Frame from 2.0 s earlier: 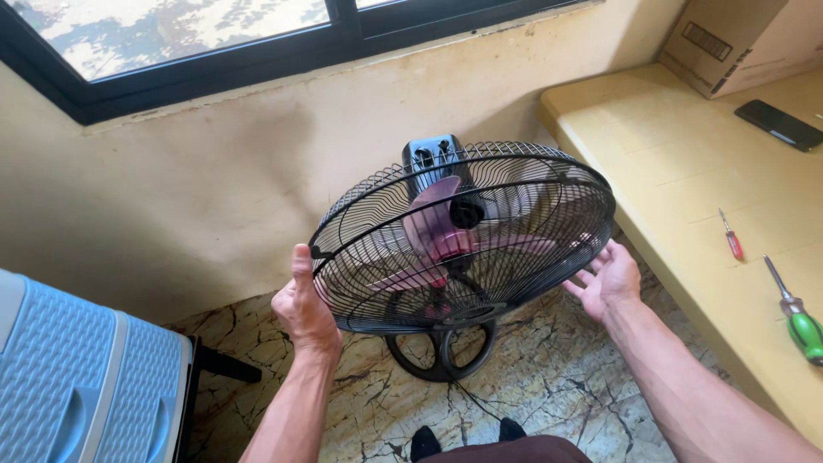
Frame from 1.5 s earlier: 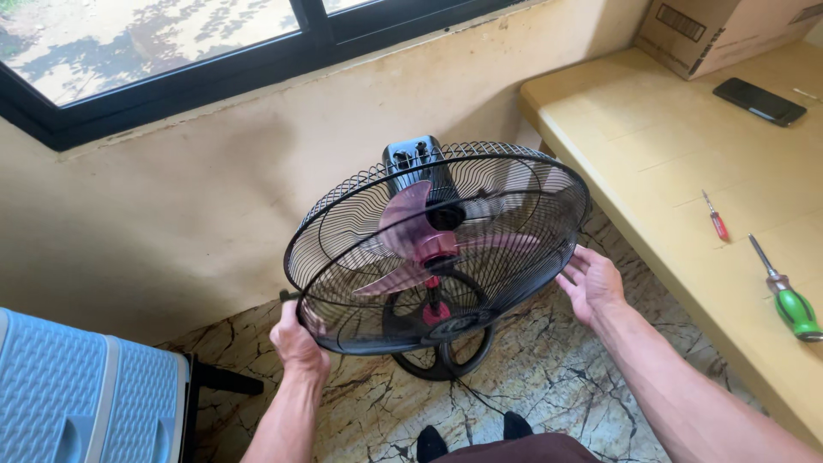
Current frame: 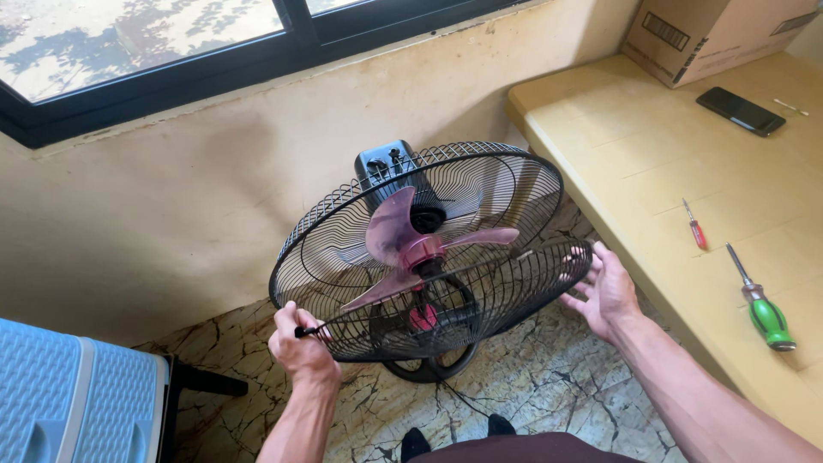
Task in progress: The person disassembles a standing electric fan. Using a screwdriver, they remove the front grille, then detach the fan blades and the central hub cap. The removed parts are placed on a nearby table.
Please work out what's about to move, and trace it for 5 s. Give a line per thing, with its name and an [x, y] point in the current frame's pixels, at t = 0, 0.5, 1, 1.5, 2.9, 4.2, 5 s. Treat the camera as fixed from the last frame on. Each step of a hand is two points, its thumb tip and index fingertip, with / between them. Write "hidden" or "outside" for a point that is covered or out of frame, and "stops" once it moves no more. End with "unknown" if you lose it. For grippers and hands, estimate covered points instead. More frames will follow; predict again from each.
black wire front grille: [447, 309] [504, 344] [592, 337] [653, 300] [645, 151] [636, 139] [647, 130]
small red screwdriver: [696, 229] [696, 229] [696, 229] [696, 229] [696, 229] [696, 229] outside
green-handled flathead screwdriver: [760, 304] [760, 304] [760, 304] [760, 304] [760, 304] outside outside
left hand: [283, 304]/[306, 324] [361, 316]/[367, 340] [467, 357]/[470, 355] [514, 320]/[509, 314] [597, 199]/[563, 185] [615, 196]/[598, 194] [628, 179]/[619, 187]
right hand: [597, 243]/[568, 253] [630, 304]/[635, 307] [764, 305]/[737, 283] outside/[810, 261] [693, 234]/[690, 211] [749, 294]/[743, 267] outside

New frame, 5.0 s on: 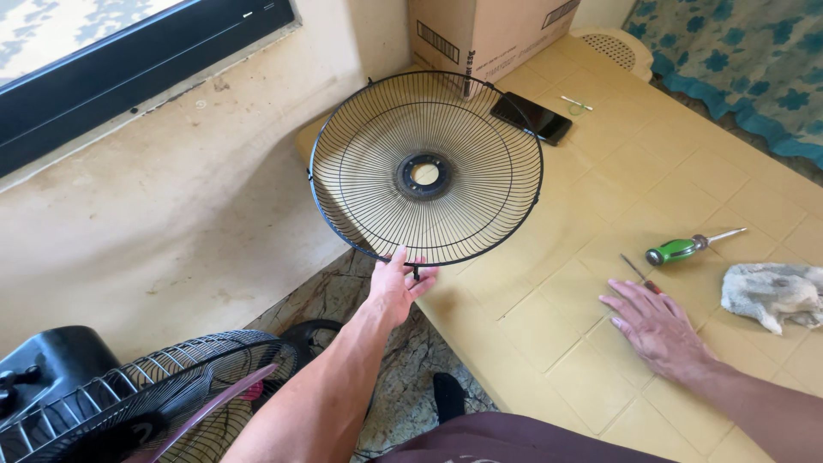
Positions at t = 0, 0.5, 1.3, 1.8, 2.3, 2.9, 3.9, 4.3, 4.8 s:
pink fan blade: [193, 422] [193, 422] [193, 422] [193, 422] [193, 422] [140, 421] [144, 410] [148, 410] [152, 403]
black hub cap: outside outside outside outside outside outside outside outside [139, 454]
green-handled flathead screwdriver: [646, 381] [686, 388] hidden hidden hidden hidden hidden hidden hidden
left hand: [401, 248]/[401, 251] [407, 269]/[413, 280] [332, 359]/[335, 349] outside/[204, 459] outside outside outside/[146, 453] outside/[140, 453] [90, 455]/[151, 457]
right hand: [613, 325]/[600, 294] [546, 248]/[546, 215] [449, 267]/[447, 249] [321, 366]/[323, 357] outside outside outside outside outside

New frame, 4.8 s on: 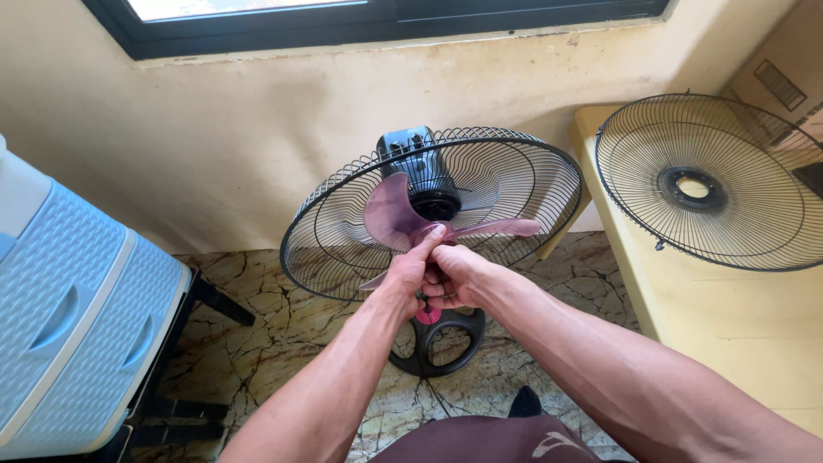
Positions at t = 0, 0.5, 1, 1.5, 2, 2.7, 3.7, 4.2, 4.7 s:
black standing fan with rear guard: [430, 206] [430, 206] [430, 206] [433, 203] [433, 201] [417, 214] [407, 217] [402, 212] [402, 212]
black hub cap: [437, 253] [434, 255] [441, 252] [450, 246] [446, 251] [454, 266] [460, 262] [458, 265] [456, 269]
left hand: [437, 229]/[442, 260] [434, 222]/[440, 256] [439, 223]/[449, 253] [445, 233]/[436, 260] [432, 247]/[425, 229] [425, 249]/[432, 237] [422, 249]/[425, 242] [424, 248]/[428, 238] [419, 257]/[428, 241]
right hand: [418, 252]/[425, 269] [417, 256]/[424, 263] [428, 257]/[432, 272] [428, 260]/[436, 271] [423, 264]/[430, 273] [474, 258]/[449, 269] [472, 262]/[477, 253] [469, 258]/[478, 246] [466, 256]/[443, 250]

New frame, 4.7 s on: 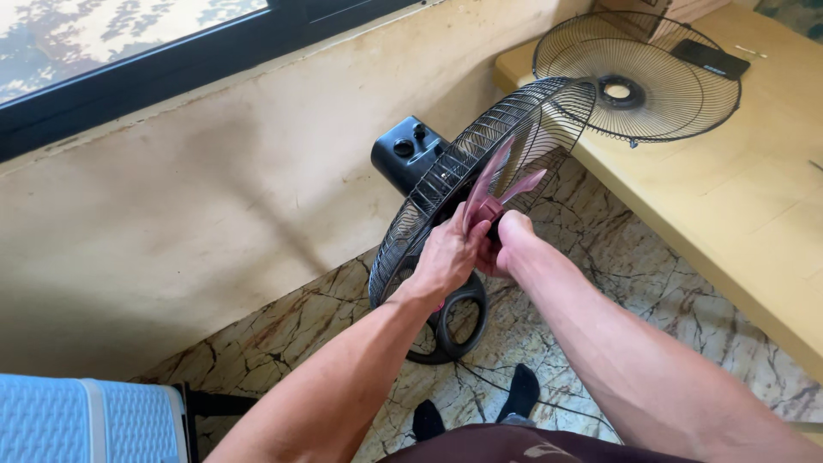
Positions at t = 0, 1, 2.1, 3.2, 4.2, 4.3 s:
left hand: [486, 226]/[481, 209] [481, 205]/[473, 205] [476, 217]/[470, 210] stops
right hand: [498, 214]/[477, 218] [512, 205]/[500, 200] [490, 212]/[478, 218] [503, 225]/[488, 244] [502, 226]/[492, 241] [508, 224]/[486, 247]

